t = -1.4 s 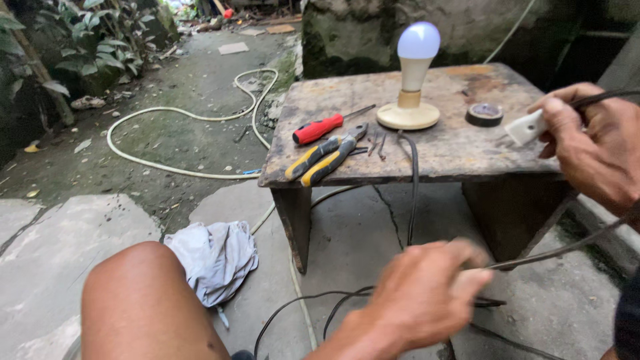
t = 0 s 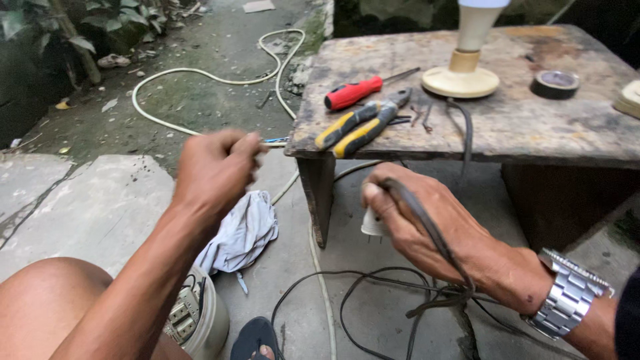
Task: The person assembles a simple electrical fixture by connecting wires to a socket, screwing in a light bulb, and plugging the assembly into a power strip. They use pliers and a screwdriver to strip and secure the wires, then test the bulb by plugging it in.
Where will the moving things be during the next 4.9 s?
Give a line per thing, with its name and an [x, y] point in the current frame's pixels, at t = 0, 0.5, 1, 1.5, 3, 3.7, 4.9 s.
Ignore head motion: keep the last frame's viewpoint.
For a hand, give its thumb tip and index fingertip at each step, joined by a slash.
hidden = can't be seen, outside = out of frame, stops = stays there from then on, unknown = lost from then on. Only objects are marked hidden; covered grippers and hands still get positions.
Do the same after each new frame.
white plug with black cord: [376, 222] [397, 214] [408, 211] [419, 207] hidden [523, 89] [523, 89]
yellow-handled pliers: [368, 122] [383, 108] [404, 77] [415, 74] stops
bunch of wire scraps: [416, 116] [416, 116] [416, 116] [436, 111] [413, 112] hidden [372, 198]
left hand: [258, 136]/[267, 152] [367, 128]/[356, 117] [372, 87]/[370, 78] [416, 115]/[415, 111] [376, 110]/[377, 112] [379, 116]/[376, 115] [354, 85]/[351, 84]
right hand: [370, 191]/[377, 204] [403, 175]/[402, 201] [418, 170]/[418, 199] [435, 163]/[430, 189] [550, 72]/[521, 30] [387, 165]/[349, 161] [359, 182]/[346, 179]

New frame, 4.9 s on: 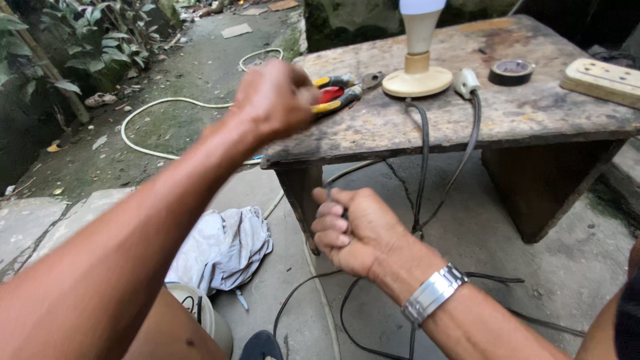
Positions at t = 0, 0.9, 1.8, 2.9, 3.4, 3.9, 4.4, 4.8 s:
yellow-handled pliers: [342, 92] [339, 65] [334, 76] stops
red-handled screwdriver: [329, 95] [320, 70] hidden [317, 80] stops
bunch of wire scraps: [338, 203] [353, 211] [352, 222] [336, 214] hidden hidden hidden hidden
left hand: [312, 100]/[311, 100] [317, 84]/[301, 76] [357, 95]/[360, 80] [310, 161]/[320, 162] [329, 192]/[343, 185] [305, 195]/[330, 213] [329, 209]/[341, 215] [324, 204]/[343, 208]
right hand: [331, 190]/[319, 189] [355, 181]/[343, 201] [359, 193]/[340, 192] [350, 185]/[317, 184] [334, 202]/[330, 201] [337, 207]/[334, 205] [307, 204]/[312, 221] [287, 219]/[323, 192]

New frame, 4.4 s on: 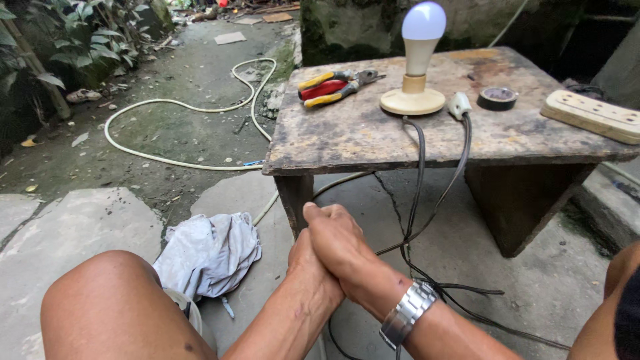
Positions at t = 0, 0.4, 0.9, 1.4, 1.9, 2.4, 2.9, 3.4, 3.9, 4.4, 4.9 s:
white plug with black cord: [459, 105] [459, 105] [459, 105] [459, 105] [461, 106] [495, 98] [614, 38] [555, 121] outside [587, 72] [580, 73]
bunch of wire scraps: hidden hidden hidden hidden [345, 275] [337, 223] [331, 233] [341, 229] [342, 220] [343, 211] [343, 211]
left hand: [328, 211]/[340, 217] [324, 206]/[343, 210] [354, 215]/[375, 227] [354, 234]/[373, 244] [342, 265]/[348, 270] [334, 215]/[344, 219] [329, 225]/[341, 227] [343, 219]/[351, 222] [337, 206]/[334, 199] [336, 225]/[328, 238] [297, 235]/[296, 241]
right hand: [311, 204]/[311, 221] [293, 216]/[326, 193] [328, 226]/[327, 221] [382, 228]/[379, 231] [502, 114]/[455, 100] [492, 111]/[484, 98] [585, 61]/[583, 45] [572, 125]/[555, 120] outside [601, 60]/[607, 54] [582, 65]/[592, 51]

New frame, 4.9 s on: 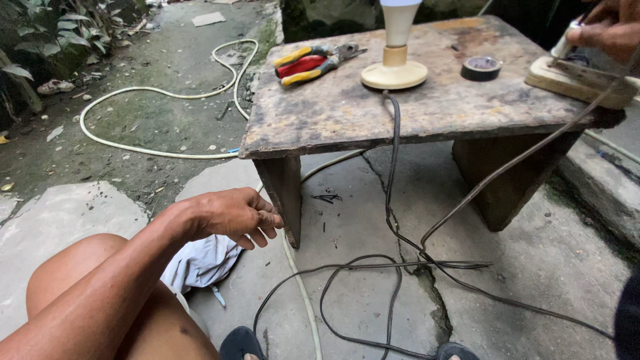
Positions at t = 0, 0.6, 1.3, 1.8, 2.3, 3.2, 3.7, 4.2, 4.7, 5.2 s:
white plug with black cord: [566, 42] [561, 51] [563, 54] [567, 53] [560, 53] [544, 83] stops
cream power strip: [580, 82] [580, 82] [580, 82] [580, 82] [596, 79] [618, 66] stops
white light bulb: [399, 16] [399, 16] [399, 16] [399, 16] [399, 16] [399, 16] [399, 16] [399, 16] outside [412, 0]
left hand: [279, 223]/[280, 229] [282, 251]/[279, 262] [278, 263]/[277, 273] [309, 201]/[298, 230] [340, 100]/[331, 138] [340, 19]/[336, 54] outside/[351, 2] unknown
right hand: [569, 33]/[578, 18] [564, 46]/[583, 19] [560, 55]/[584, 21] [569, 62]/[591, 39] [559, 72]/[576, 45] [531, 35]/[526, 11] [419, 71]/[447, 37] [408, 78]/[434, 60] [405, 82]/[434, 51] [407, 83]/[432, 63]

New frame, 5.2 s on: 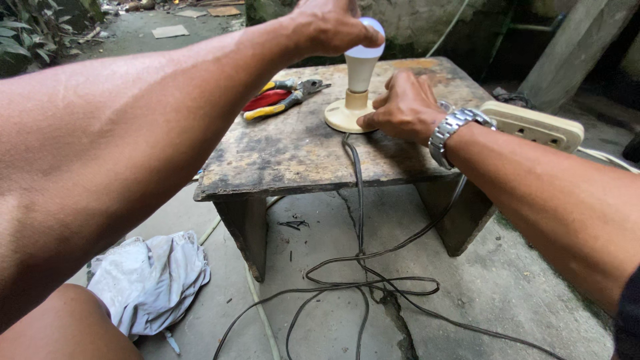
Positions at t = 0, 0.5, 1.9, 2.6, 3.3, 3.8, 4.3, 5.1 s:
white plug with black cord: [479, 134] [479, 134] [479, 134] [479, 134] [479, 131] [495, 123] [499, 124] [485, 119]
cream power strip: [532, 126] [532, 126] [532, 126] [532, 126] [532, 126] [534, 140] [519, 138] [513, 131]
left hand: [380, 42]/[354, 25] [375, 39]/[358, 24] [392, 125]/[385, 133] [473, 169]/[443, 172] [441, 215]/[427, 213] [458, 134]/[461, 142] [447, 105]/[456, 108] [406, 110]/[414, 122]
right hand: [363, 124]/[385, 107] [365, 123]/[387, 107] [406, 102]/[407, 98] [491, 91]/[490, 86] [496, 95]/[484, 86] [529, 98]/[514, 79] [509, 143]/[531, 86] [517, 160]/[522, 112]

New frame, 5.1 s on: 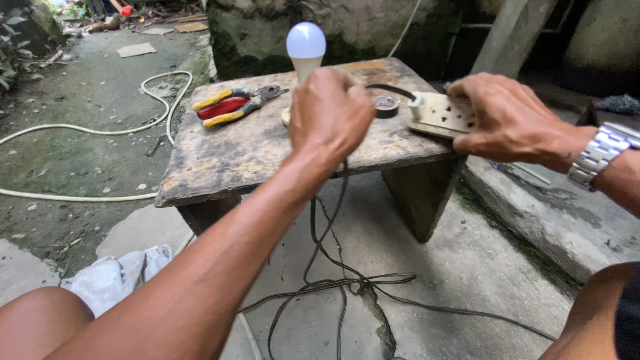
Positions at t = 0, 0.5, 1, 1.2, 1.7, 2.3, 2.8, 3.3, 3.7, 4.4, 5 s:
white plug with black cord: [417, 104] [404, 106] hidden hidden hidden hidden hidden [408, 116] [411, 117] [402, 100] [396, 101]
cream power strip: [450, 116] [440, 114] [437, 115] [434, 115] [433, 116] [427, 113] [430, 120] stops
left hand: [348, 102]/[357, 112] [397, 107]/[381, 112] [389, 112]/[378, 107] [384, 111]/[378, 103] [389, 113]/[380, 114] [380, 104]/[376, 105] [387, 121]/[377, 122] [387, 125]/[383, 128] [387, 123]/[386, 125] [382, 111]/[382, 118] [394, 107]/[377, 121]
right hand: [458, 142]/[458, 98] [448, 141]/[450, 97] [446, 142]/[447, 101] [445, 142]/[449, 104] [442, 142]/[443, 102] [438, 142]/[439, 104] [435, 146]/[443, 104] [436, 144]/[444, 107] [436, 145]/[446, 102] [432, 146]/[446, 107] [431, 148]/[442, 105]

